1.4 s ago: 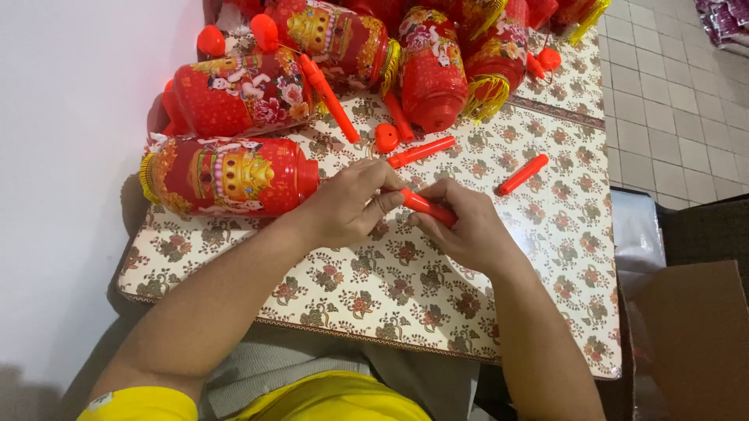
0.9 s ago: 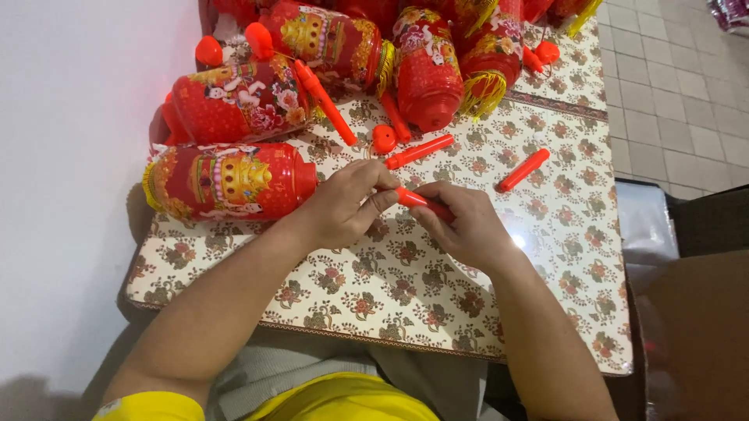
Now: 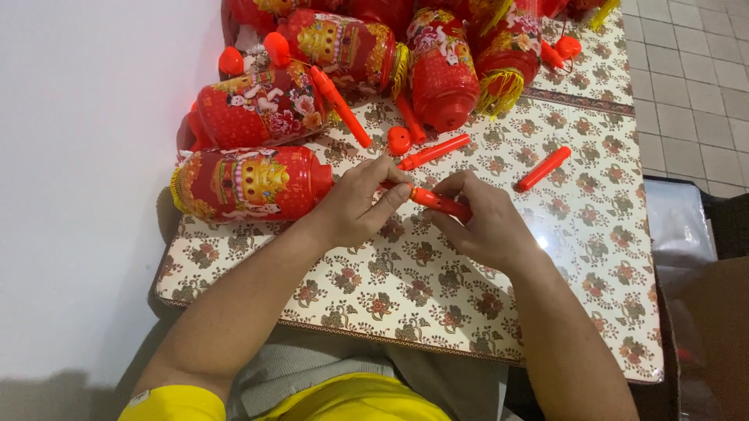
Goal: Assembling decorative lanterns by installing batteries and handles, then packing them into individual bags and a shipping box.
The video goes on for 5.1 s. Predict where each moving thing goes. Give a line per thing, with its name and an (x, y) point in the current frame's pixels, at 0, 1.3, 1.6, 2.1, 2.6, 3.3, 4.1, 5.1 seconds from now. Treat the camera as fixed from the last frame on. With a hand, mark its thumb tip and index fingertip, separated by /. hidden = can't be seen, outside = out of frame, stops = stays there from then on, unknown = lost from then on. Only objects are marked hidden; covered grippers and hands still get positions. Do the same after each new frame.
red plastic handle tube: (445, 205) (450, 209) (440, 207) (463, 183) (516, 169) (472, 195) (461, 189) (439, 193)
blue and silver battery: hidden hidden hidden hidden (431, 187) (435, 190) (428, 177) (410, 185)
black and copper battery: hidden hidden (389, 204) (405, 205) (402, 199) (397, 191) hidden (396, 186)
left hand: (406, 189)/(401, 192) (388, 157)/(418, 191) (400, 160)/(424, 198) (413, 190)/(424, 201) (413, 193)/(418, 188) (414, 202)/(424, 186) (395, 170)/(413, 151) (396, 194)/(406, 179)
right hand: (436, 217)/(440, 194) (441, 214)/(435, 196) (428, 212)/(433, 173) (459, 191)/(494, 144) (526, 163)/(567, 124) (437, 200)/(439, 184) (435, 186)/(432, 176) (416, 196)/(419, 176)

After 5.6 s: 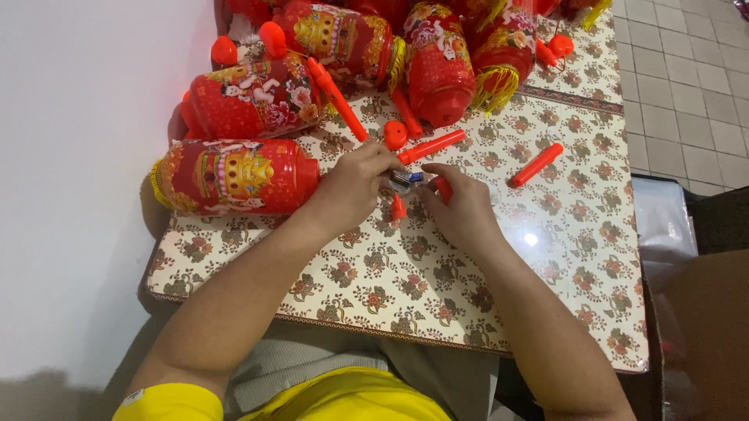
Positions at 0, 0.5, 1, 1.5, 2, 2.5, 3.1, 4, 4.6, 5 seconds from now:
red plastic handle tube: (444, 188) (442, 188) (466, 184) (458, 205) (462, 184) (456, 197) (453, 203) (450, 210) stops
small red pointed handle cap: (398, 207) (398, 207) (402, 208) (405, 201) (397, 184) (400, 186) (406, 190) (403, 197) stops
left hand: (383, 174)/(403, 171) (386, 182)/(402, 174) (399, 213)/(410, 197) (400, 213)/(407, 202) (409, 190)/(420, 180) (410, 200)/(410, 180) (417, 202)/(419, 188) (421, 205)/(420, 194) stops
right hand: (422, 191)/(427, 169) (424, 191)/(426, 168) (443, 195)/(450, 210) (458, 183)/(445, 197) (464, 181)/(458, 169) (447, 199)/(447, 185) (437, 208)/(448, 189) (430, 218)/(438, 193) (433, 211)/(431, 204) (432, 217)/(441, 201)

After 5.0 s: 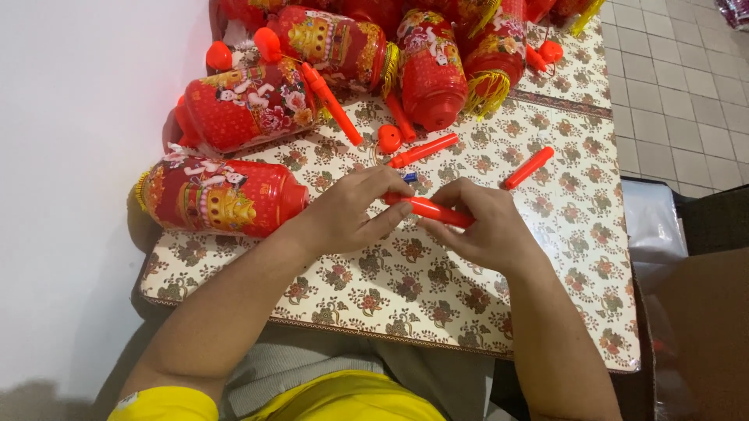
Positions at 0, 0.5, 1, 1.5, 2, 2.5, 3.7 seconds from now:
red plastic handle tube: (441, 213) (439, 213) (438, 212) (430, 211) (426, 216) (410, 235) (410, 235)
left hand: (410, 208)/(411, 197) (411, 207)/(411, 198) (410, 207)/(409, 199) (412, 212)/(407, 204) (412, 217)/(413, 204) (527, 306)/(528, 300) (658, 313)/(618, 310)
right hand: (424, 219)/(433, 204) (426, 215)/(425, 208) (425, 218)/(430, 207) (432, 208)/(428, 215) (441, 223)/(437, 223) (647, 353)/(643, 347) (631, 257)/(668, 242)

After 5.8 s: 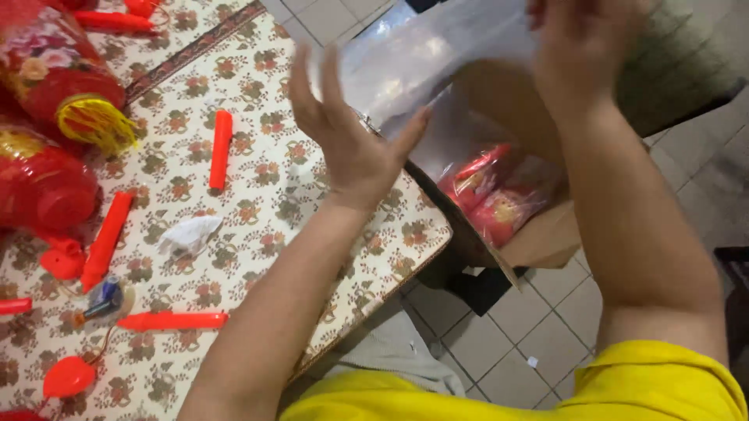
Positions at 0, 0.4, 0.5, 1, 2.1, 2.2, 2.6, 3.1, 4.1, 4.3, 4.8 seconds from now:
red lantern with gold print and yellow tassel: outside outside outside outside outside outside outside outside outside (50, 412) (67, 409)
red plastic handle tube: (184, 320) (184, 320) (184, 320) (184, 320) (148, 356) (147, 374) outside outside outside stops
small red pointed handle cap: (131, 322) (131, 322) (131, 322) hidden hidden (75, 349) (66, 396) outside outside stops
round red lantern plug on a string: (69, 378) (69, 378) (69, 378) (69, 378) (69, 378) (69, 378) (69, 378) (69, 378) (69, 378) (94, 359) (83, 366)
clear plastic bag: (451, 64) (404, 90) (499, 92) (275, 296) (278, 263) (279, 266) (269, 279) (268, 281) (232, 306) (219, 316) (225, 307)
left hand: (433, 100)/(332, 49) (329, 283)/(294, 223) (269, 326)/(270, 281) (71, 382)/(87, 363) (133, 373)/(118, 312) (147, 372)/(129, 319) outside/(74, 412) outside outside outside outside
right hand: outside/(545, 14) (715, 26)/(666, 73) (650, 75)/(603, 101) (437, 189)/(448, 195) (254, 292)/(255, 290) (260, 272)/(261, 272) (245, 298)/(250, 295) (221, 345)/(214, 322) (168, 366)/(171, 357) (161, 366)/(166, 361) (169, 340)/(172, 336)

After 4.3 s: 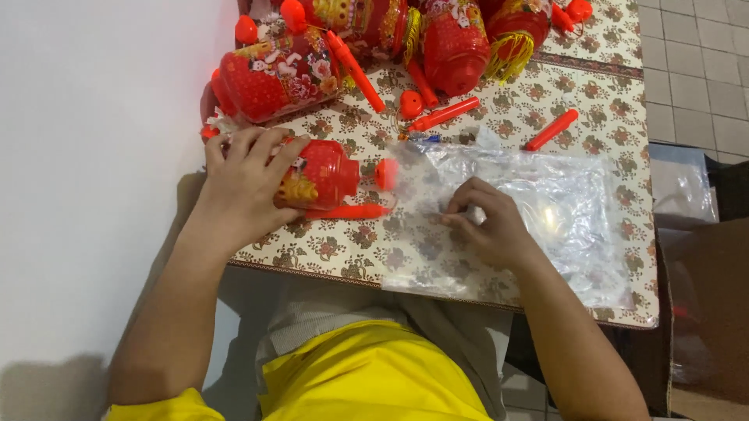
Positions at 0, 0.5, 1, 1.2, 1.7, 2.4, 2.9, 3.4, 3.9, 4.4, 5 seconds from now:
red lantern with gold print and yellow tassel: (287, 174) (305, 183) (355, 198) (377, 204) (393, 202) (435, 205) (440, 215) (498, 232) (504, 239) (500, 271) (448, 296)
red plastic handle tube: (342, 213) (342, 213) (342, 213) (342, 213) (386, 241) hidden hidden (451, 272) (460, 273) (455, 282) (404, 249)
round red lantern plug on a string: (386, 174) (395, 173) (424, 180) (442, 187) hidden hidden hidden hidden hidden hidden hidden
clear plastic bag: (506, 225) (512, 223) (496, 231) (504, 233) (504, 230) (478, 232) (482, 224) (492, 232) (499, 233) (484, 260) (453, 257)
left hand: (298, 215)/(300, 139) (311, 230)/(312, 143) (367, 245)/(374, 162) (385, 249)/(395, 170) (369, 252)/(359, 165) (430, 258)/(379, 151) (413, 234)/(402, 193) (404, 184)/(448, 191) (411, 213)/(421, 217) (388, 196)/(393, 209) (418, 159)/(396, 186)
right hand: (442, 217)/(449, 218) (457, 208)/(465, 208) (443, 210)/(453, 211) (437, 211)/(449, 212) (468, 210)/(470, 188) (530, 202)/(543, 174) (434, 247)/(453, 181) (432, 214)/(442, 178) (449, 213)/(453, 177) (477, 200)/(486, 179) (476, 216)/(487, 229)

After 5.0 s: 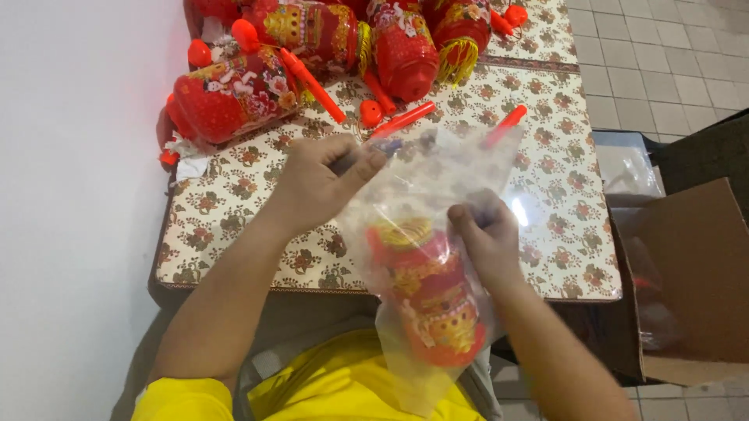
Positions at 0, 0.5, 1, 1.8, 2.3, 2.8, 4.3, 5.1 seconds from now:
red lantern with gold print and yellow tassel: (428, 292) (424, 303) (401, 329) (391, 333) (400, 323) (409, 205) (412, 201) (372, 174)
red plastic handle tube: (376, 243) (396, 239) (373, 290) hidden hidden (360, 157) hidden hidden
clear plastic bag: (427, 251) (445, 250) (422, 278) (407, 286) (409, 279) (418, 177) (407, 201) (376, 159)
left hand: (382, 159)/(364, 188) (415, 241)/(404, 212) (357, 250)/(355, 216) (379, 278)/(366, 287) (375, 247)/(375, 265) (397, 221)/(373, 136) (356, 137)/(365, 130) (370, 180)/(338, 88)
right hand: (445, 211)/(457, 222) (499, 255)/(507, 256) (479, 282)/(477, 291) (432, 300)/(421, 313) (463, 256)/(449, 231) (494, 100)/(471, 101) (471, 127)/(451, 142) (407, 156)/(409, 131)

